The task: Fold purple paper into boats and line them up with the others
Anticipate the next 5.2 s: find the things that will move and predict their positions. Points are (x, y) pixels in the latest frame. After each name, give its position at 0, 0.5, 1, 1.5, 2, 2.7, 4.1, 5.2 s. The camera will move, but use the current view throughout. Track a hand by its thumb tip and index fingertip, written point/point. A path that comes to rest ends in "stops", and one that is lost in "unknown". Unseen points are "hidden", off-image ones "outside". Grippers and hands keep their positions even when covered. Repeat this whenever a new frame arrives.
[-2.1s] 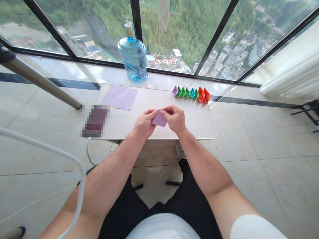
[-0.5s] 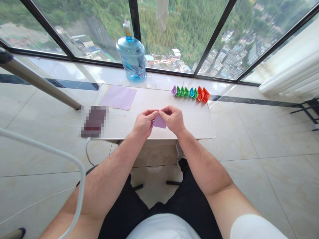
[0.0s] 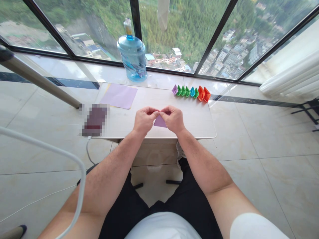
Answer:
folded purple paper: (159, 121) (158, 119) (155, 114) (159, 117) (162, 118) (164, 115) (156, 104) (156, 103)
left hand: (160, 112)/(159, 112) (155, 111)/(156, 111) (150, 108)/(151, 108) (154, 109)/(154, 110) (160, 114)/(159, 113) (158, 112)/(157, 115) (155, 111)/(153, 114) (158, 111)/(153, 115)
right hand: (160, 112)/(160, 114) (158, 113)/(159, 114) (158, 113)/(159, 115) (156, 111)/(159, 112) (160, 113)/(162, 114) (167, 105)/(167, 109) (162, 111)/(162, 100) (159, 107)/(161, 110)

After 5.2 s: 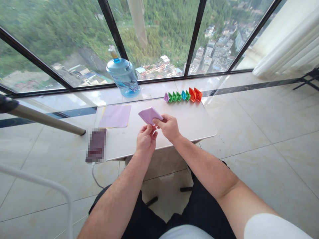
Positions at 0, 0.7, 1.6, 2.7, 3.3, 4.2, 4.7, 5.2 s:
folded purple paper: (150, 116) (154, 117) (151, 126) stops
left hand: (153, 123)/(150, 127) (155, 124)/(151, 128) (154, 123)/(152, 122) (155, 123)/(151, 123) (157, 124)/(155, 124) stops
right hand: (153, 120)/(156, 121) (151, 121)/(156, 123) (152, 125)/(157, 129) (152, 121)/(156, 124) (156, 124)/(155, 124) (155, 125)/(153, 123) (155, 124)/(153, 123) (153, 125)/(155, 116)

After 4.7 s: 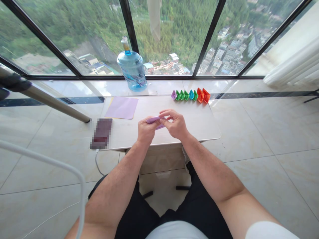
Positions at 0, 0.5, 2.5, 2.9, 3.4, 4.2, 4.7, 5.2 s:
folded purple paper: (156, 122) (157, 122) (134, 116) (157, 123) (157, 123) (162, 128) (159, 113) (161, 117)
left hand: (163, 119)/(161, 120) (164, 120)/(162, 119) (138, 115)/(138, 115) (162, 118)/(161, 117) (162, 119)/(160, 117) (163, 121)/(161, 119) (157, 118)/(150, 109) (159, 119)/(155, 114)
right hand: (160, 119)/(159, 118) (159, 120)/(161, 111) (160, 114)/(162, 112) (158, 116)/(160, 118) (159, 116)/(161, 119) (163, 124)/(167, 125) (164, 115)/(166, 111) (166, 117)/(167, 113)

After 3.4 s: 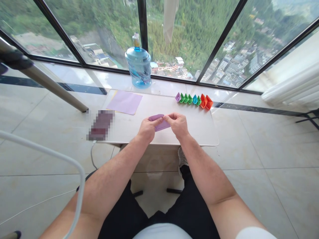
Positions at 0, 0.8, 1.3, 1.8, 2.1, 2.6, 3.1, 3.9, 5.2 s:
folded purple paper: (159, 122) (164, 128) (162, 112) (164, 117) stops
left hand: (166, 118)/(164, 117) (166, 121)/(163, 119) (160, 117)/(154, 108) (162, 119)/(159, 113) (161, 118)/(158, 113) (165, 121)/(163, 113) (162, 117)/(160, 114) (161, 116)/(161, 114) (163, 119)/(157, 117)
right hand: (163, 116)/(164, 119) (166, 124)/(169, 126) (167, 115)/(170, 111) (169, 117)/(171, 114) (170, 117)/(170, 114) (167, 119)/(169, 118) (170, 119)/(168, 118) (174, 119)/(168, 114) (173, 121)/(168, 120)

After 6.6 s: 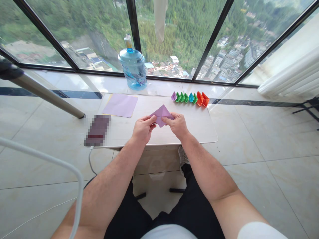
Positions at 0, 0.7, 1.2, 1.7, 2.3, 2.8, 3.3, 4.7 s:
folded purple paper: (161, 116) (161, 117) (160, 117) (157, 116) (155, 111) (160, 114) (162, 118) (162, 117)
left hand: (159, 116)/(156, 118) (161, 119)/(158, 119) (162, 120)/(159, 119) (159, 118)/(156, 118) (154, 115)/(155, 116) (153, 115)/(151, 109) (156, 119)/(155, 118) (151, 118)/(154, 113)
right hand: (161, 118)/(163, 119) (160, 119)/(161, 121) (160, 119)/(165, 122) (163, 116)/(164, 119) (165, 113)/(164, 112) (165, 116)/(164, 119) (165, 118)/(164, 119) (171, 118)/(163, 112)

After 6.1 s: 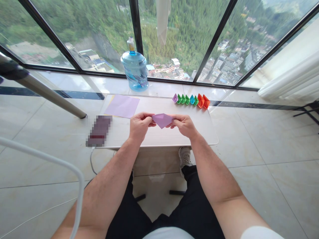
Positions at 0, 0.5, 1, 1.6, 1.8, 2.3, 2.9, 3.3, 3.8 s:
left hand: (153, 119)/(155, 115) (152, 119)/(151, 117) (154, 119)/(151, 114) (162, 120)/(157, 117) (164, 122)/(160, 121) (161, 119)/(158, 119) (154, 113)/(155, 117) (162, 119)/(158, 120) (160, 119)/(157, 120)
right hand: (172, 122)/(164, 116) (170, 122)/(165, 121) (170, 124)/(164, 121) (163, 122)/(163, 121) (162, 122)/(163, 124) (162, 121)/(164, 125) (163, 121)/(163, 124) (162, 122)/(164, 124) (166, 118)/(166, 123)

